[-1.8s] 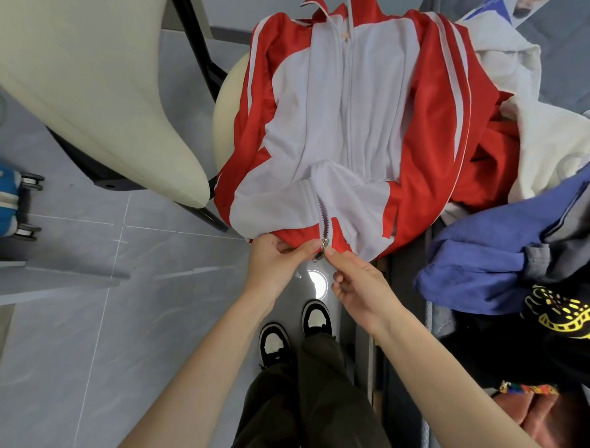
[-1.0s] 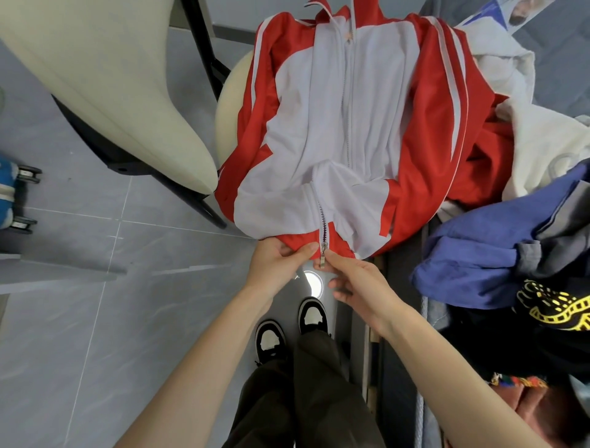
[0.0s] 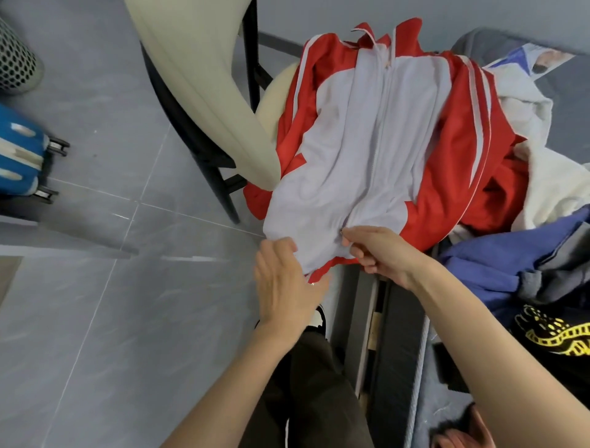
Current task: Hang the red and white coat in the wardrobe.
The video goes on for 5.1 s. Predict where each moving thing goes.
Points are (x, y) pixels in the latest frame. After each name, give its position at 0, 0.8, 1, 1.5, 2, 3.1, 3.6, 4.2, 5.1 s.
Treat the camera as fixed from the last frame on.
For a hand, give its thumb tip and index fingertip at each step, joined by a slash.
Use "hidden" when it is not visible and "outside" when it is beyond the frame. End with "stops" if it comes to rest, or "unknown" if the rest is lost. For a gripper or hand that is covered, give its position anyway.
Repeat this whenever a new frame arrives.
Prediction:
red and white zip jacket: (378, 155) (376, 147) (381, 133) (384, 129) (396, 111) (403, 86) (490, 26) hidden hidden
left hand: (329, 271)/(293, 249) (317, 246)/(304, 259) (357, 172)/(329, 187) (347, 157)/(337, 166) (387, 68)/(375, 86) (379, 5)/outside outside unknown
right hand: (342, 230)/(344, 244) (374, 150)/(374, 157) (370, 133)/(370, 138) (399, 57)/(401, 55) (397, 29)/(400, 33) outside outside unknown

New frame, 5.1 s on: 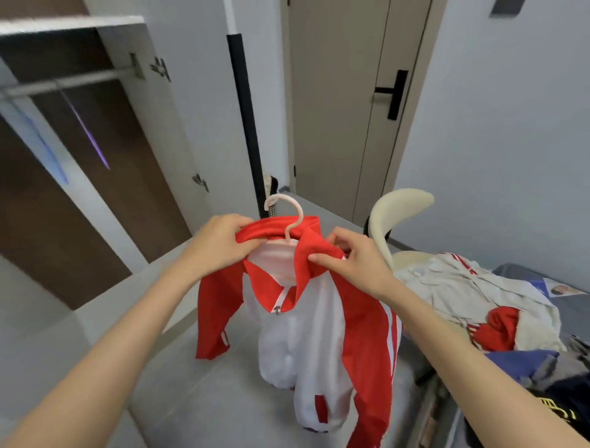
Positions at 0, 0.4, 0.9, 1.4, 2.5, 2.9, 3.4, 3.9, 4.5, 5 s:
red and white zip jacket: (309, 323) (190, 332) (132, 347) (142, 322) (194, 287) (179, 280) (201, 273) (181, 305) (151, 319) (166, 328)
pink plastic hanger: (288, 239) (135, 267) (80, 250) (112, 217) (181, 170) (163, 173) (151, 194) (162, 213) (123, 227) (120, 230)
left hand: (264, 234)/(258, 240) (150, 256)/(156, 250) (94, 262)/(102, 246) (90, 219)/(97, 193) (98, 197)/(101, 186) (117, 198)/(127, 195) (137, 191)/(151, 212) (138, 201)/(130, 235) (96, 211)/(95, 240) (88, 221)/(97, 237)
right hand: (308, 254)/(329, 253) (197, 255)/(229, 257) (189, 209)/(211, 220) (192, 215)/(190, 222) (228, 183)/(230, 184) (216, 191)/(213, 195) (213, 175)/(226, 198) (270, 228)/(267, 224) (240, 235)/(246, 236) (270, 232)/(271, 241)

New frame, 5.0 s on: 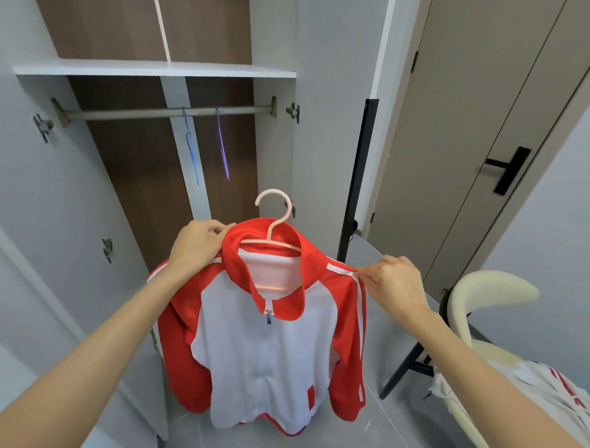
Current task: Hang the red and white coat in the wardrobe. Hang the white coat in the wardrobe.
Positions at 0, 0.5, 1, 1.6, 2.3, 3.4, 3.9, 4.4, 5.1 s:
red and white zip jacket: (265, 333) (268, 345) (268, 306) (272, 246) (260, 188) (249, 181) (244, 178) stops
pink plastic hanger: (269, 241) (294, 258) (251, 216) (258, 169) (247, 117) (237, 116) (235, 120) (235, 120) hidden
left hand: (234, 224)/(233, 237) (258, 235)/(256, 260) (212, 213)/(219, 224) (203, 158)/(210, 154) (216, 120)/(214, 105) (214, 122)/(213, 110) (232, 156)/(237, 150) (330, 208)/(341, 202) (535, 348)/(548, 338)
right hand: (367, 277)/(366, 287) (313, 267)/(312, 275) (259, 216)/(261, 219) (262, 174)/(254, 166) (246, 119)/(246, 116) (242, 119)/(240, 118) (255, 165)/(252, 163) (356, 225)/(355, 217) outside

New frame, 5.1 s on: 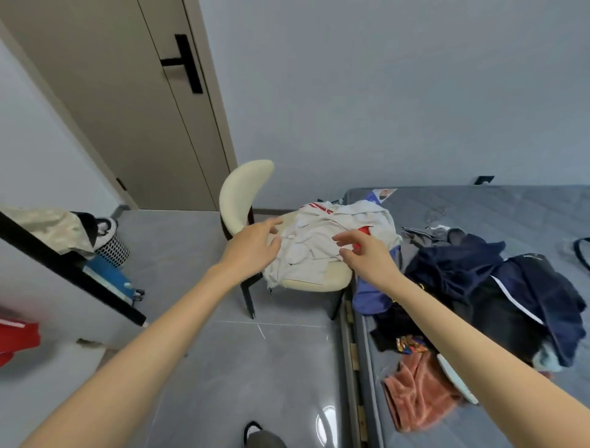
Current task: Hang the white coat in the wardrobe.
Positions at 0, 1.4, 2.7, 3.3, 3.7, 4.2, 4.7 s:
white jacket with red sleeve stripes: (327, 238) (331, 228) (330, 228) (326, 225) (327, 234) (321, 224) (308, 201)
left hand: (278, 234)/(282, 217) (298, 222)/(299, 219) (307, 230)/(306, 231) (311, 213)/(309, 207) (316, 229)/(319, 216) (306, 206)/(306, 207) (278, 174)/(283, 175)
right hand: (342, 249)/(333, 239) (334, 222)/(335, 216) (338, 211)/(337, 211) (348, 228)/(348, 229) (335, 233)/(352, 239) (341, 216)/(341, 214) (340, 181)/(332, 172)

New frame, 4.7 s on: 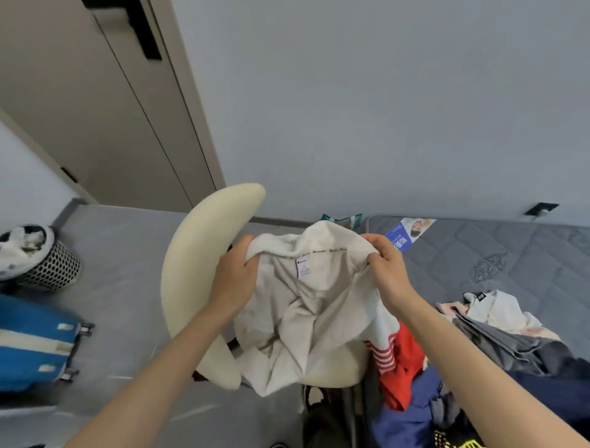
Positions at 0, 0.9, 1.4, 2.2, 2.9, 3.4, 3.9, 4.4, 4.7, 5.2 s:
white jacket with red sleeve stripes: (309, 305) (444, 393) (419, 407) (358, 317) (340, 298) (339, 317) (341, 320) (332, 305) (330, 309) (332, 311)
left hand: (254, 248)/(263, 249) (271, 205)/(302, 188) (247, 278)/(269, 273) (294, 249)/(290, 248) (303, 276)/(300, 270) (311, 351)/(296, 347) (299, 324)/(299, 332) (315, 329)/(302, 316) (308, 352)/(303, 358) (311, 263)/(311, 260)
right hand: (372, 262)/(356, 241) outside (556, 284)/(532, 270) (412, 248)/(415, 253) (382, 289)/(380, 282) (394, 342)/(399, 338) (378, 322)/(388, 332) (343, 333)/(342, 324) (335, 343)/(336, 337) (360, 306)/(359, 295)

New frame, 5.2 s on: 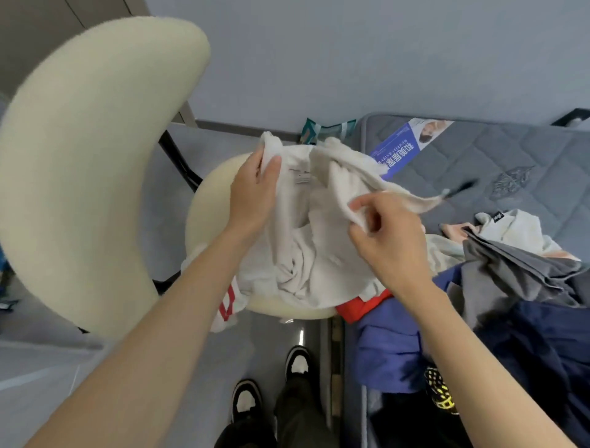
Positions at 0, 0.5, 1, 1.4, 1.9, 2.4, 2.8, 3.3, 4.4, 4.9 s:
white jacket with red sleeve stripes: (309, 231) (300, 235) (298, 234) (297, 237) (293, 250) (289, 256) (289, 258) (295, 262) (289, 264) (285, 261)
left hand: (278, 156)/(279, 155) (274, 298)/(243, 280) (262, 302)/(250, 282) (255, 301)/(257, 300) (243, 314)/(242, 309) (260, 333)/(259, 331) (264, 327)/(263, 329) (271, 336)/(267, 336) (260, 347)/(251, 348) (260, 344)/(253, 349)
right hand: (351, 223)/(352, 207) (321, 281)/(331, 241) (279, 320)/(277, 299) (281, 328)/(282, 324) (274, 333)/(270, 330) (270, 343)/(269, 342) (270, 344)/(268, 342) (274, 347)/(273, 349) (263, 361)/(259, 368) (261, 328)/(261, 342)

